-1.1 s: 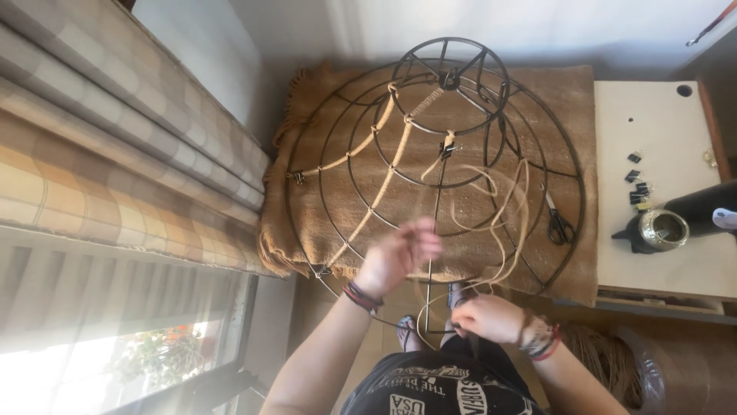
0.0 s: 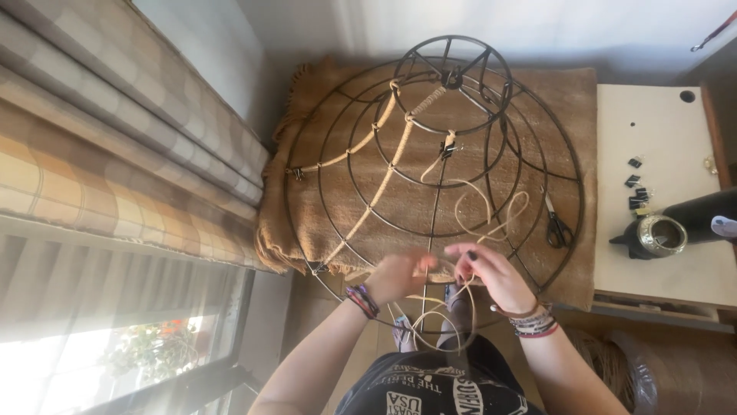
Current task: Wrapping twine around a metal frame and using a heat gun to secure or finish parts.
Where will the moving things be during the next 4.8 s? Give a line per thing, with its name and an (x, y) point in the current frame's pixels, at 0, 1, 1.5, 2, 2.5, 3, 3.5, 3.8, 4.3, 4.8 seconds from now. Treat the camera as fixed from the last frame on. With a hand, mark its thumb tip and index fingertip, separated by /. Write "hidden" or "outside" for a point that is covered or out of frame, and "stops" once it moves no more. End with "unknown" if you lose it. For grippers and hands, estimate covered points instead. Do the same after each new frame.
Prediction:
long beige twine strand: (474, 248) (472, 244) (465, 245) (459, 251) (443, 240) (444, 241) (438, 250) (434, 262) (433, 248) (440, 224)
left hand: (422, 270)/(427, 265) (329, 247)/(321, 253) (413, 215)/(422, 226) (403, 255)/(417, 265) (425, 324)/(434, 338) (418, 295)/(438, 288) (407, 254)/(435, 240) (409, 292)/(413, 291) (404, 217)/(407, 210) (431, 171)/(436, 164)
right hand: (469, 257)/(449, 249) (501, 240)/(506, 266) (481, 255)/(480, 265) (460, 290)/(453, 298) (457, 279)/(436, 279) (458, 284)/(443, 285) (448, 305)/(434, 311) (456, 280)/(440, 285) (498, 221)/(483, 210) (467, 154)/(454, 137)

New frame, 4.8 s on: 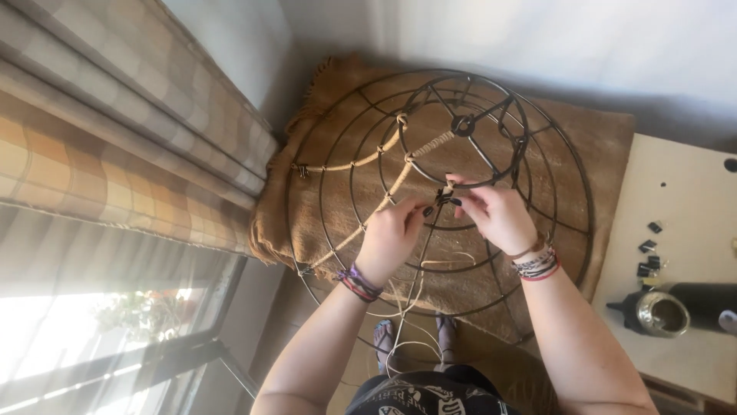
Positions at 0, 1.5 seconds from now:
long beige twine strand: (419, 271) (435, 264)
black binder clip: (443, 198) (527, 123)
left hand: (422, 214)/(429, 207) (424, 232)/(430, 219)
right hand: (466, 200)/(455, 179) (551, 129)/(531, 134)

